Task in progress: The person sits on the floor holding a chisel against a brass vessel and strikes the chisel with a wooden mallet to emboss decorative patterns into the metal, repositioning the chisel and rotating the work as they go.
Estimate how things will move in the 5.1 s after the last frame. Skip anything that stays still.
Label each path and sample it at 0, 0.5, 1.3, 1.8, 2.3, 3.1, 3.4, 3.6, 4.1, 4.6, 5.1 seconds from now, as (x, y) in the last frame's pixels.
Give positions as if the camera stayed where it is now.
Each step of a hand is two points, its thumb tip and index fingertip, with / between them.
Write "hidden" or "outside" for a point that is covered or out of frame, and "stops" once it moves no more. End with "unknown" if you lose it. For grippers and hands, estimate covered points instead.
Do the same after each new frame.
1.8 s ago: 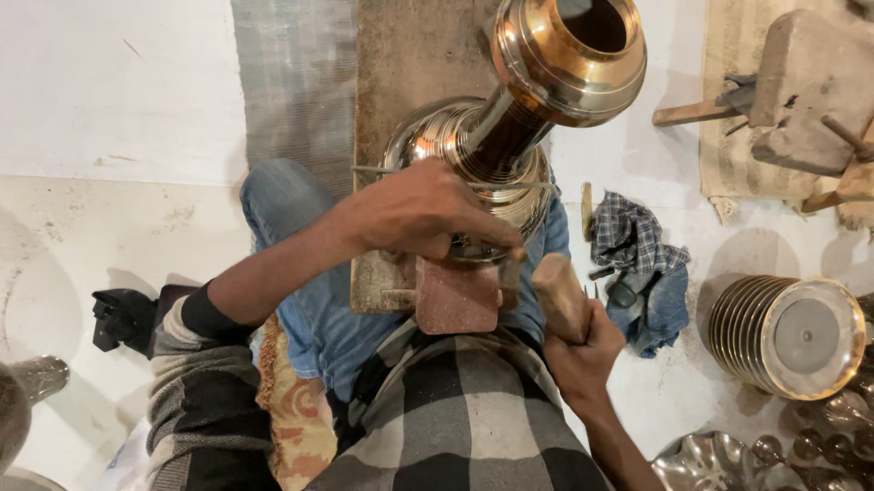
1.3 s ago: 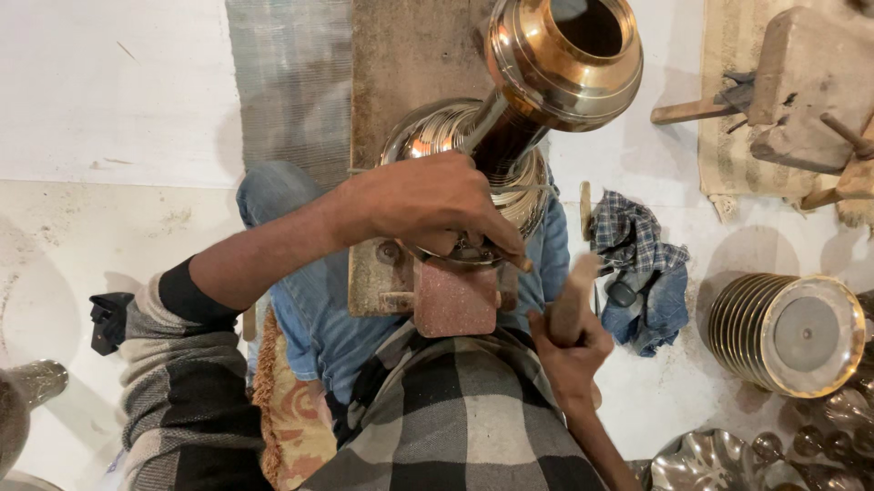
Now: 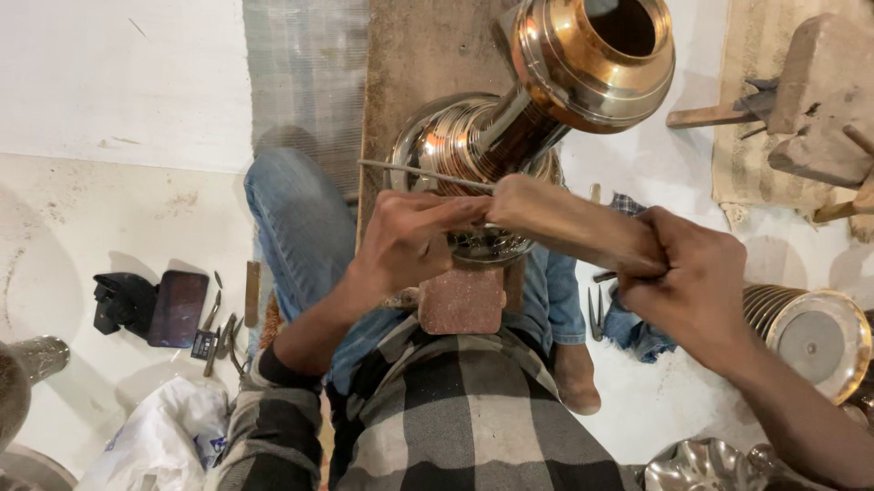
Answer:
wooden mallet stick: (601, 237) (573, 178) (598, 237) (607, 300) (581, 306) (576, 291) (632, 265) (595, 230) (540, 204) (558, 242) (610, 302)
small metal chisel: (471, 218) (439, 218) (474, 239) (494, 251) (486, 241) (493, 238) (476, 224) (463, 217) (431, 221) (449, 234) (469, 248)
left hand: (446, 216)/(486, 198) (423, 220)/(443, 202) (437, 227)/(468, 205) (485, 257)/(508, 246) (464, 235)/(510, 236) (456, 208)/(512, 227) (459, 216)/(494, 207) (435, 212)/(470, 199) (423, 226)/(439, 198) (431, 232)/(453, 215) (466, 272)/(482, 234)
right hand: (625, 271)/(639, 244) (649, 250)/(664, 208) (652, 268)/(658, 240) (590, 300)/(611, 289) (568, 301)/(585, 308) (582, 327)/(600, 289) (604, 297)/(643, 255) (628, 291)/(626, 204) (602, 259)/(539, 165) (618, 279)/(561, 216) (604, 318)/(633, 288)

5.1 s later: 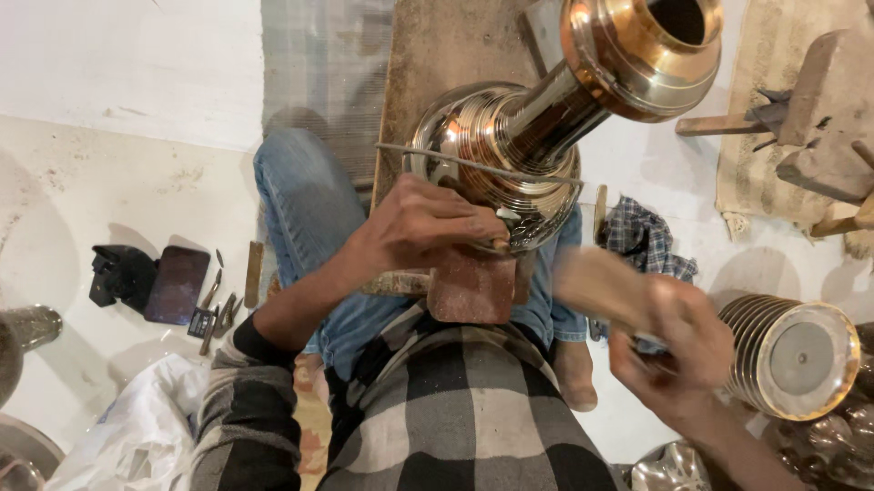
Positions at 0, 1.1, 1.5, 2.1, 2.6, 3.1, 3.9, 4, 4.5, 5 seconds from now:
wooden mallet stick: (623, 297) (612, 275) (586, 242) (592, 203) (546, 190) (576, 251) (595, 267) (610, 263) (609, 310) (559, 313)
small metal chisel: (485, 237) (489, 220) (456, 212) (433, 217) (400, 179) (480, 232) (500, 243) (502, 244) (514, 251) (526, 241)
brass vase: (550, 117) (552, 117) (552, 116) (551, 117) (552, 111) (524, 127) (505, 123) stops
left hand: (479, 261)/(499, 223) (458, 205)/(505, 201) (444, 204)/(486, 191) (425, 214)/(445, 201) (422, 194)/(409, 170) (476, 229)/(492, 211) (464, 241)/(465, 232) (469, 244)/(469, 235) (509, 260)/(523, 236) (504, 247)/(547, 233)
right hand: (614, 314)/(648, 283) (603, 305)/(638, 267) (631, 280)/(603, 228) (644, 262)/(570, 178) (585, 251)/(577, 165) (559, 282)/(602, 241) (638, 318)/(648, 251) (643, 310)/(671, 250) (596, 334)/(630, 302) (534, 340)/(578, 308)

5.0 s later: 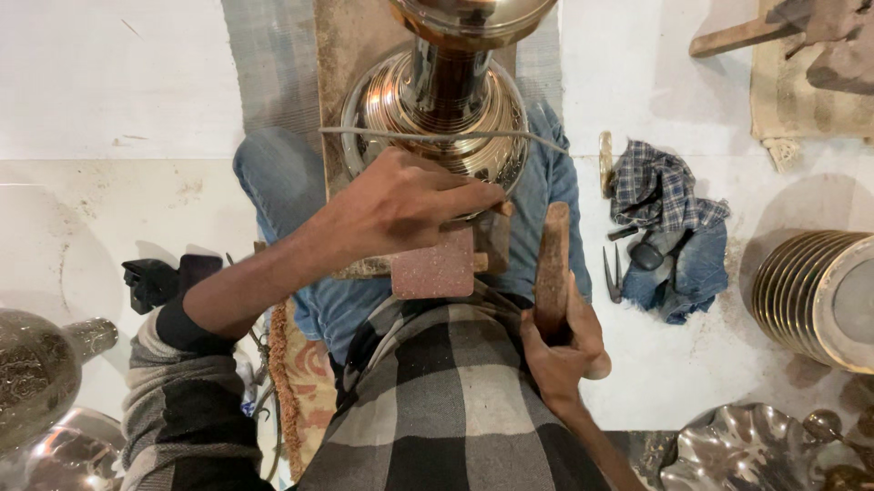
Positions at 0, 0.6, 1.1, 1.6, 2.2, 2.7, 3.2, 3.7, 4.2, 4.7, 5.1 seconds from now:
wooden mallet stick: (552, 280) (577, 293) (547, 270) (544, 250) (568, 210) (564, 194) (610, 265) (534, 270) (588, 283) (590, 222) (572, 217)
small metal chisel: (488, 207) (499, 223) (478, 217) (426, 185) (406, 235) (450, 194) (477, 212) (492, 208) (497, 220) (471, 194) (456, 201)
left hand: (468, 216)/(505, 195) (474, 219)/(509, 219) (455, 223)/(496, 209) (430, 182)/(441, 161) (424, 213)/(418, 182) (433, 208)/(446, 184) (479, 226)/(488, 200) (458, 191)/(513, 198) (474, 227)/(504, 212) (444, 207)/(466, 181) (438, 224)/(446, 187)
right hand: (529, 310)/(570, 273) (543, 297)/(562, 279) (552, 300)/(579, 271) (556, 299)/(580, 240) (601, 239)/(514, 180) (611, 249)/(608, 171) (600, 289)/(645, 243) (522, 310)/(549, 261) (541, 290)/(564, 267) (600, 268)/(627, 200) (597, 273)/(613, 193)

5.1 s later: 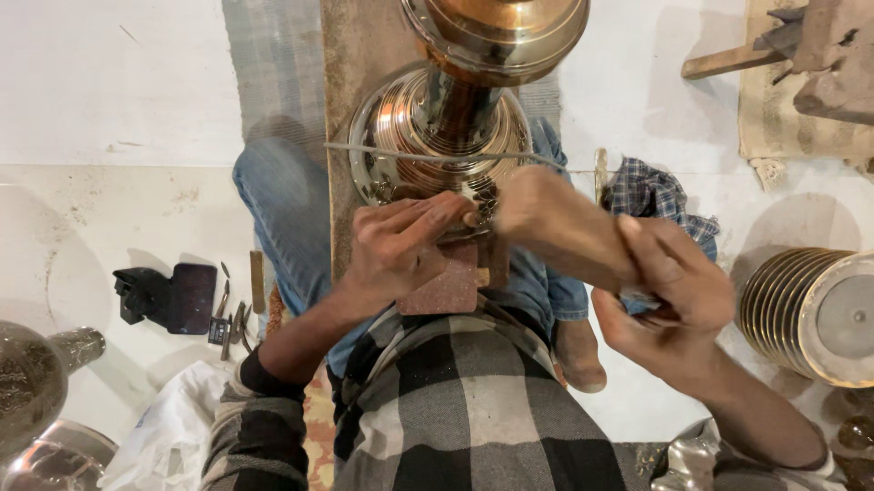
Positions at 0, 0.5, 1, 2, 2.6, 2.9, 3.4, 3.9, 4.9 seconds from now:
wooden mallet stick: (580, 239) (568, 237) (530, 180) (585, 224) (579, 270) (570, 295) (560, 288) (575, 268) (570, 216)
small metal chisel: (463, 217) (438, 208) (435, 197) (465, 198) (507, 222) (505, 206) (510, 229) (511, 215) (472, 204)
left hand: (444, 239)/(454, 204) (431, 207)/(442, 183) (428, 194)/(432, 174) (436, 216)/(481, 174) (466, 218)/(515, 205) (477, 221)/(526, 198) (469, 216)/(529, 214) (475, 213)/(518, 199) (430, 225)/(464, 198)
right hand: (603, 292)/(623, 218) (612, 274)/(592, 213) (577, 226)/(556, 149) (633, 264)/(624, 203) (576, 303)/(602, 266) (543, 312)/(571, 284) (535, 310)/(574, 280) (566, 297)/(598, 259) (606, 263)/(615, 200)

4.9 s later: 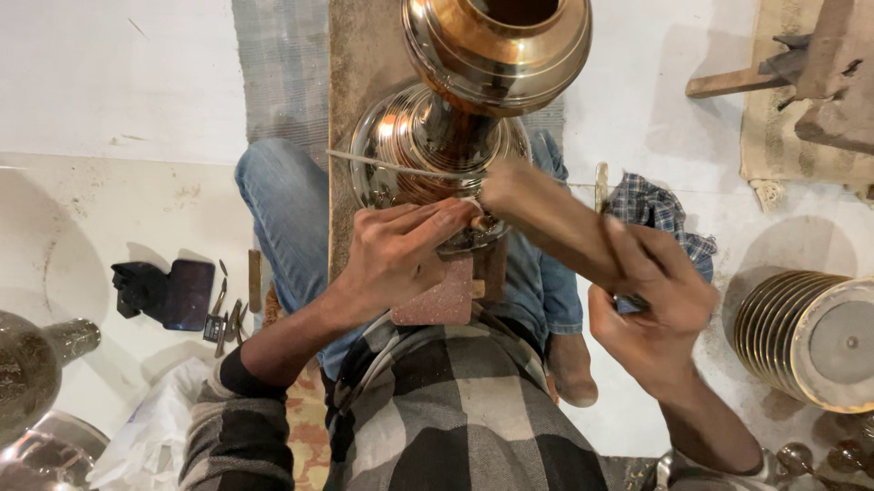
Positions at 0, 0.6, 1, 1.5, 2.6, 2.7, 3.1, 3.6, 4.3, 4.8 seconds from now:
wooden mallet stick: (567, 235) (595, 287) (509, 212) (593, 226) (612, 234) (597, 242) (598, 301) (561, 267) (642, 252) (598, 239)
small metal chisel: (471, 217) (411, 193) (419, 233) (423, 231) (494, 188) (502, 192) (512, 231) (511, 217) (503, 203) (487, 198)
left hand: (429, 236)/(464, 211) (429, 203)/(423, 177) (425, 224)/(426, 182) (432, 208)/(449, 174) (447, 217)/(505, 179) (445, 215)/(509, 181) (458, 213)/(520, 215) (455, 206)/(520, 203) (435, 214)/(498, 183) (435, 222)/(480, 181)
right hand: (600, 282)/(612, 222) (515, 266)/(543, 251) (569, 268)/(575, 207) (669, 281)/(626, 207) (623, 289)/(639, 236) (616, 288)/(636, 247) (556, 310)/(585, 294) (546, 310)/(580, 270) (586, 300)/(624, 255) (604, 284)/(622, 234)

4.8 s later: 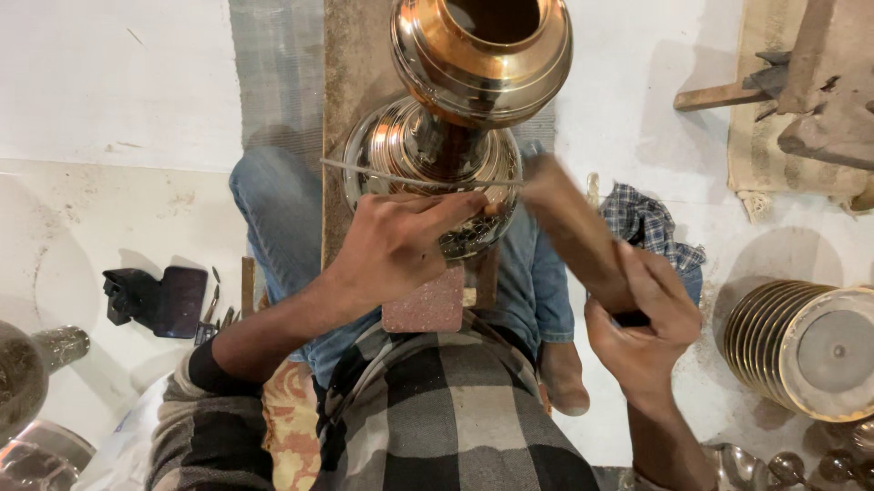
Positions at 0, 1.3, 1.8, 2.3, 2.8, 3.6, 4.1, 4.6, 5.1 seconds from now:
wooden mallet stick: (587, 248) (411, 201) (431, 179) (545, 224) (563, 253) (616, 264) (510, 212) (485, 210) (554, 262)
small metal chisel: (478, 207) (395, 259) (419, 237) (444, 226) (468, 215) (488, 235) (434, 231) (415, 255) (485, 216)
brass vase: (452, 134) (469, 132) (470, 131) (466, 138) (464, 139) (467, 142) (472, 135) (472, 133) (460, 141)
left hand: (427, 231)/(471, 191) (401, 238)/(404, 215) (417, 233)/(423, 199) (414, 233)/(431, 212) (438, 233)/(465, 204) (459, 233)/(496, 223) (428, 242)/(444, 210) (405, 250)/(422, 229) (436, 223)/(494, 192)
right hand: (594, 292)/(610, 243) (512, 235)/(445, 188) (549, 234)/(459, 160) (614, 256)/(542, 208) (573, 302)/(597, 245) (581, 293)/(601, 266) (586, 265)/(548, 192) (572, 240)/(519, 193) (542, 307)/(570, 259)

